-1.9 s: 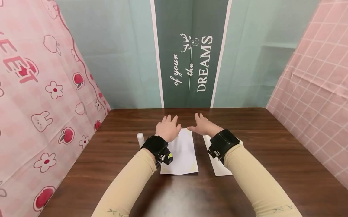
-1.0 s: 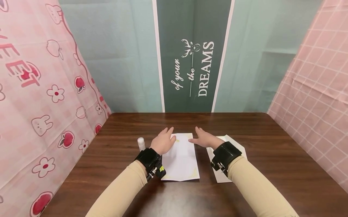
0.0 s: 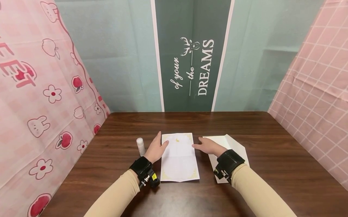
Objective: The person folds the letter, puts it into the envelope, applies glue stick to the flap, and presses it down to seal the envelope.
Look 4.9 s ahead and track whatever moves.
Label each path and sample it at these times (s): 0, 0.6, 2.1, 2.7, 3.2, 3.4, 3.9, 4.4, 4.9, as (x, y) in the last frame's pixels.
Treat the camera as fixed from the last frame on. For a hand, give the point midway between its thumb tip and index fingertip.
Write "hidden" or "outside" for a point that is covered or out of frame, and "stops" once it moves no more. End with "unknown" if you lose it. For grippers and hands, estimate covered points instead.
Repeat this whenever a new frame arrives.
left hand: (166, 137) (164, 139) (172, 142) stops
right hand: (200, 143) (198, 147) (200, 146) (193, 163) (188, 183) (188, 183) (190, 178) (190, 178) (195, 175)

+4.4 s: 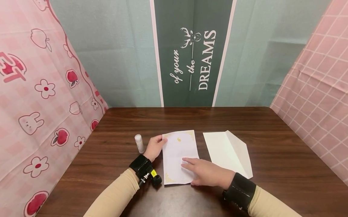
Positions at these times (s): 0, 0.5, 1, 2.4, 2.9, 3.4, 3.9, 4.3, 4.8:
white letter paper with yellow decorations: (181, 156) (180, 154) (179, 148) (183, 153) stops
left hand: (170, 139) (170, 139) (171, 141) (180, 147) (180, 147) (176, 147) (176, 147) (175, 146) (170, 144)
right hand: (190, 177) (194, 174) (194, 161) (193, 145) (193, 148) (193, 148) (193, 148) (194, 149) (198, 147)

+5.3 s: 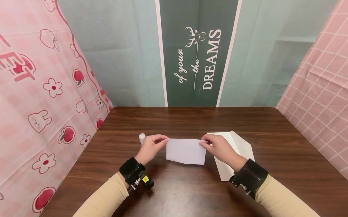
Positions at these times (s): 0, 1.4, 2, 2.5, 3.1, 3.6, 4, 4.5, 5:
left hand: (172, 141) (167, 164) (170, 165) (176, 165) (183, 158) (185, 155) (187, 154) stops
right hand: (205, 146) (204, 165) (205, 165) (204, 166) (200, 160) (196, 155) (191, 154) stops

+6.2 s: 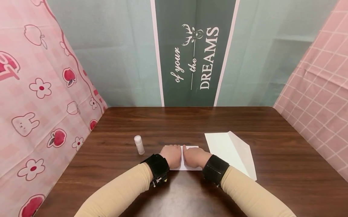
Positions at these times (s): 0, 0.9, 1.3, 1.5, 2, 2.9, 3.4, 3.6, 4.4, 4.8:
left hand: (182, 155) (180, 157) (179, 158) (179, 158) (178, 158) (177, 160) (176, 160) stops

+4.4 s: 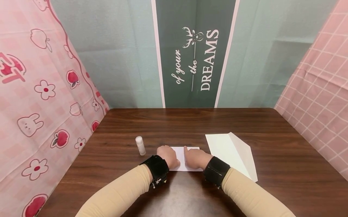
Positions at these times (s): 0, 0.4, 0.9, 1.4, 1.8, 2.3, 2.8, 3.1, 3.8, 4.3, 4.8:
right hand: (190, 155) (190, 155) (190, 156) (192, 156) (192, 156) (193, 157) (193, 160) (193, 160) stops

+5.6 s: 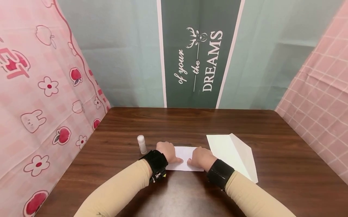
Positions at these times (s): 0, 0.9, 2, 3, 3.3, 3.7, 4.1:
white letter paper with yellow decorations: (184, 158) (189, 161) (183, 160) (182, 151) (183, 155) (184, 158) (184, 159)
left hand: (178, 159) (183, 156) (178, 150) (177, 147) (175, 160) (175, 166) (179, 163)
right hand: (197, 163) (199, 151) (189, 154) (195, 151) (196, 160) (196, 169) (195, 162)

